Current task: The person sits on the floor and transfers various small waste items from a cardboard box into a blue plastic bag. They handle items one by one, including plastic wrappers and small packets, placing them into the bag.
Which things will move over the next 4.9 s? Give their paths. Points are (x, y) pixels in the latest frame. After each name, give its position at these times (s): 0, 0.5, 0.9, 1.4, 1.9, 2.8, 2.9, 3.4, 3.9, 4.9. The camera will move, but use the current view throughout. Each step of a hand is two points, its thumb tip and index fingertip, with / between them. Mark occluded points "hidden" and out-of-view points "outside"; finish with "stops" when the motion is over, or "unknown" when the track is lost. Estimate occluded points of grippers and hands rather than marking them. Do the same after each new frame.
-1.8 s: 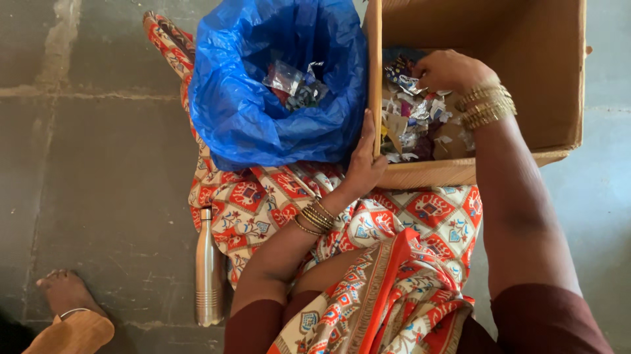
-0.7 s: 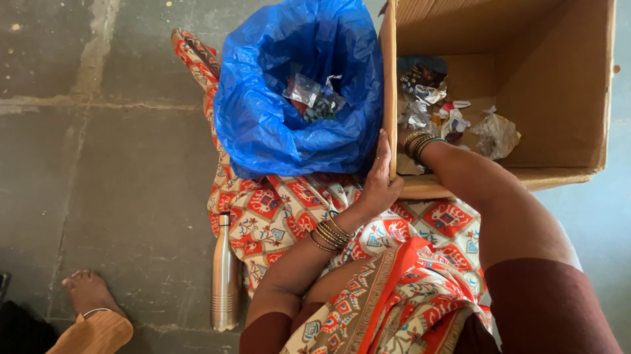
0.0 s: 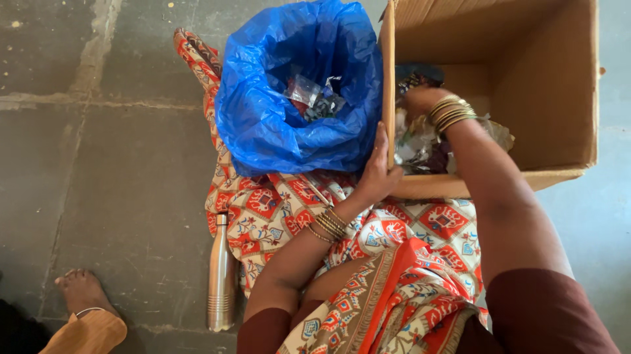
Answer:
yellow wrapper with white back: hidden (423, 114) (421, 112) (417, 114) (404, 122) (328, 111) (320, 114) (307, 118) (303, 106) (303, 106)
red and white wrapper strip: hidden hidden hidden hidden hidden hidden hidden hidden (406, 104) (380, 105)
green and white wrapper: hidden (476, 92) (480, 104) (468, 99) (457, 95) (478, 99) (478, 98) (476, 96) (471, 95) (484, 100)
bunch of paper and cardboard scraps: (416, 133) (436, 110) (434, 114) (432, 112) (418, 120) (424, 123) (423, 123) (422, 125) (429, 120) (433, 121)
left hand: (397, 166)/(379, 125) (398, 147)/(378, 109) (394, 135)/(397, 112) (402, 118)/(397, 100) (372, 118)/(374, 113) (305, 109)/(306, 102) (310, 111)/(300, 100) (303, 116)/(279, 92) (380, 134)/(384, 113) (371, 136)/(374, 115)
right hand: (407, 125)/(405, 114) (429, 124)/(433, 117) (428, 116)/(429, 116) (426, 116)/(424, 111) (420, 126)/(419, 119) (428, 128)/(433, 119) (428, 127)/(433, 117) (430, 128)/(432, 118) stops

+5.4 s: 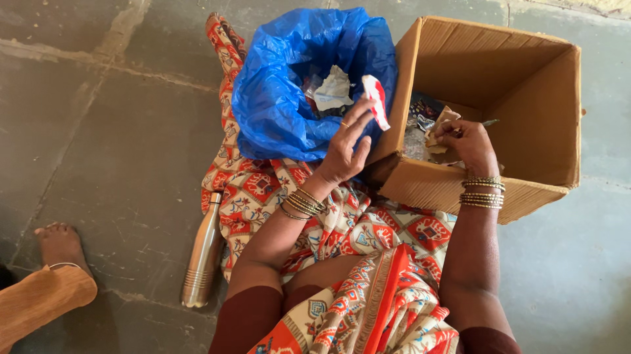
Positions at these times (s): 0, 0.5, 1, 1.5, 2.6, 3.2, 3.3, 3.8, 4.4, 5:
red and white wrapper strip: (376, 101) (312, 87) stops
green and white wrapper: (488, 123) (469, 110) (448, 113) (420, 126) (371, 121) (362, 123) (354, 100) (333, 71) (331, 111) (331, 111)
brown cardboard scrap: hidden hidden hidden hidden hidden hidden hidden hidden (424, 135) (411, 127)
bunch of paper and cardboard scraps: (443, 131) (442, 134) (448, 136) (449, 131) (444, 135) (442, 134) (442, 133) (444, 135) (434, 142) (428, 147)
left hand: (368, 134)/(375, 112) (378, 133)/(382, 122) (405, 139)/(414, 115) (405, 127)/(404, 124) (352, 124)/(343, 102) (346, 116)/(350, 112) (343, 107)/(347, 110) (340, 96)/(343, 96) (413, 136)/(409, 127) (405, 123)/(401, 122)
right hand: (439, 140)/(439, 135) (439, 139)/(438, 133) (447, 144)/(448, 139) (445, 139)/(445, 132) (440, 145)/(439, 138) (440, 145)/(438, 137) (440, 144)/(438, 137) (440, 145)/(439, 137) (431, 152)/(427, 146) (431, 152)/(426, 147)

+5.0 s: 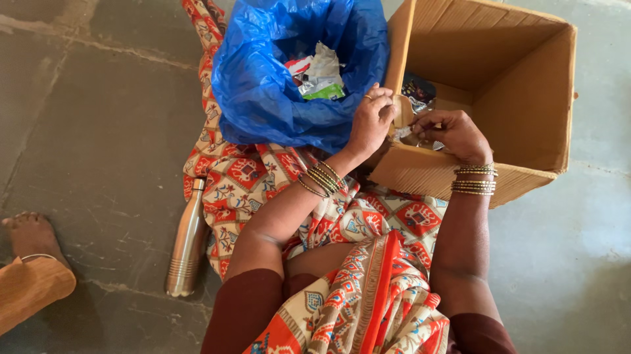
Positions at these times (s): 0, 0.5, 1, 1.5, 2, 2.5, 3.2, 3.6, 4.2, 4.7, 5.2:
brown cardboard scrap: (402, 110) (378, 95) (330, 80) stops
small orange-brown scrap: hidden hidden hidden (409, 120) (405, 125) (373, 89) (337, 77) hidden hidden hidden hidden
pink wrapper: hidden hidden (429, 117) (428, 120) (421, 126) (415, 129) (416, 130) (417, 129) (395, 118) (362, 91) (323, 91)
bunch of paper and cardboard scraps: (418, 131) (423, 131) (427, 124) (424, 123) (431, 128) (429, 127) (428, 129) (431, 128) (420, 130) (419, 134) (422, 129)
left hand: (395, 105)/(391, 104) (370, 95)/(373, 96) (390, 115)/(391, 104) (412, 130)/(406, 123) (401, 115)/(396, 115) (363, 96)/(366, 93) (338, 90)/(336, 83) (400, 121)/(396, 111) (393, 111)/(396, 106) (352, 91)/(351, 77) (399, 125)/(398, 119)
right hand: (420, 136)/(416, 131) (418, 138)/(413, 129) (419, 129)/(418, 109) (417, 134)/(414, 104) (416, 138)/(413, 114) (415, 138)/(410, 120) (418, 138)/(412, 119) (418, 137)/(415, 112) (416, 138)/(411, 117) (413, 142)/(407, 136) (419, 134)/(416, 112)

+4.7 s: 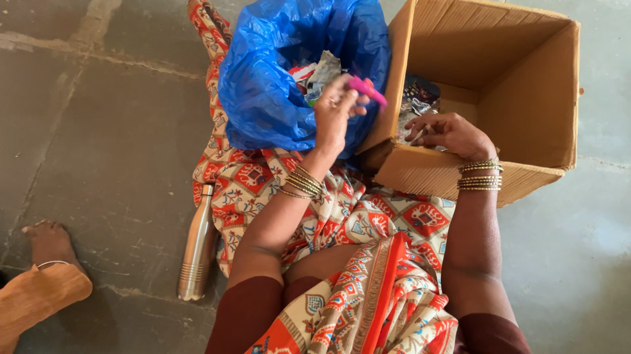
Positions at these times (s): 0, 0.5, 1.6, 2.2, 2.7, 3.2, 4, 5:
pink wrapper: (367, 90) (328, 91) (328, 91) (328, 91) (328, 91) hidden hidden hidden
blue and white wrapper: hidden hidden (399, 114) (383, 106) (366, 99) (337, 71) (326, 95) (326, 95)
bunch of paper and cardboard scraps: (424, 133) (427, 127) (428, 131) (435, 131) (434, 128) (433, 127) (444, 129) (445, 124)
left hand: (356, 91)/(355, 77) (403, 125)/(403, 118) (386, 112)/(388, 112) (390, 118)/(378, 103) (368, 103)/(364, 92) (338, 75)/(338, 69) (431, 146)/(438, 126) (408, 103)/(408, 101)
right hand: (418, 141)/(412, 135) (424, 132)/(421, 111) (421, 142)/(413, 135) (434, 122)/(424, 119) (432, 123)/(423, 121) (429, 124)/(423, 121) (452, 102)/(441, 92) (452, 99)/(445, 102)

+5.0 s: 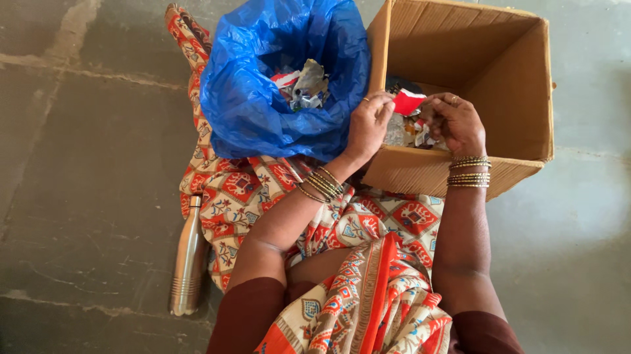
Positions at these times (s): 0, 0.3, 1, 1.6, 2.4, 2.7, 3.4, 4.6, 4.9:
red packet piece with white edge: (407, 102) (344, 81) (290, 99) stops
bunch of wrappers with dark printed packet: (399, 87) (399, 87) (399, 87) (399, 87) (399, 87) (399, 87) (398, 83) (388, 137) (411, 139)
bunch of paper and cardboard scraps: (430, 120) (430, 112) (418, 117) (413, 110) hidden hidden hidden hidden hidden
left hand: (391, 103)/(392, 101) (335, 87)/(335, 84) (408, 122)/(399, 113) (414, 116)/(411, 111) (387, 141)/(364, 107) (383, 149)/(372, 112) (377, 159)/(368, 120) (380, 156)/(367, 120) (380, 146)/(366, 114)
right hand: (435, 95)/(428, 99) (436, 102)/(430, 92) (411, 122)/(412, 113) (409, 126)/(411, 99) (446, 98)/(443, 98) (431, 113)/(433, 109) (395, 95)/(406, 76) (372, 147)/(361, 136) (394, 123)/(382, 117)

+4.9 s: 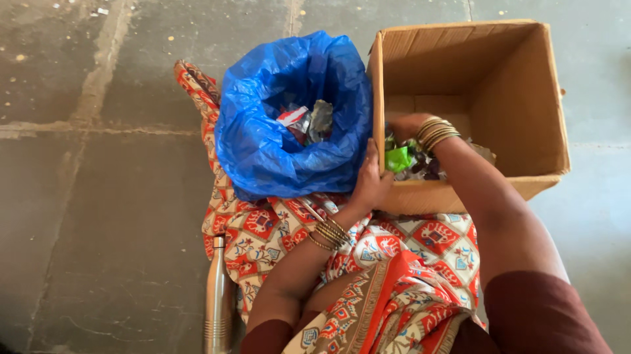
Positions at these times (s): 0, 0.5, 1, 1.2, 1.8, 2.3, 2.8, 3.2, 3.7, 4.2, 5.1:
bright green wrapper: (397, 158) (433, 158) (427, 163) (423, 164) (372, 146) (322, 138) (323, 141) (323, 141) (323, 141) (323, 141) hidden
tan and white torn paper: hidden (428, 123) (415, 130) (419, 132) (424, 134) (417, 136) (445, 115) (435, 121) (424, 113) (417, 110) (323, 110)
bunch of wrappers with dark printed packet: (419, 157) (454, 142) (447, 144) (445, 149) (433, 154) (430, 156) (447, 143) (445, 148) (429, 143) (431, 145) (422, 147)
left hand: (387, 171)/(370, 140) (393, 164)/(374, 131) (426, 164)/(412, 141) (414, 153)/(410, 151) (352, 143)/(355, 140) (306, 138)/(269, 129) (416, 145)/(411, 130) (417, 138)/(412, 130) (400, 127)/(398, 127) (417, 120)/(403, 116) (319, 115)/(325, 117)
right hand: (401, 143)/(387, 138) (445, 140)/(446, 126) (435, 147)/(433, 135) (433, 148)/(435, 135) (435, 151)/(437, 134) (430, 150)/(432, 133) (453, 135)/(461, 119) (445, 140)/(452, 122) (432, 135)/(438, 119) (425, 135)/(432, 123) (427, 138)/(432, 125)

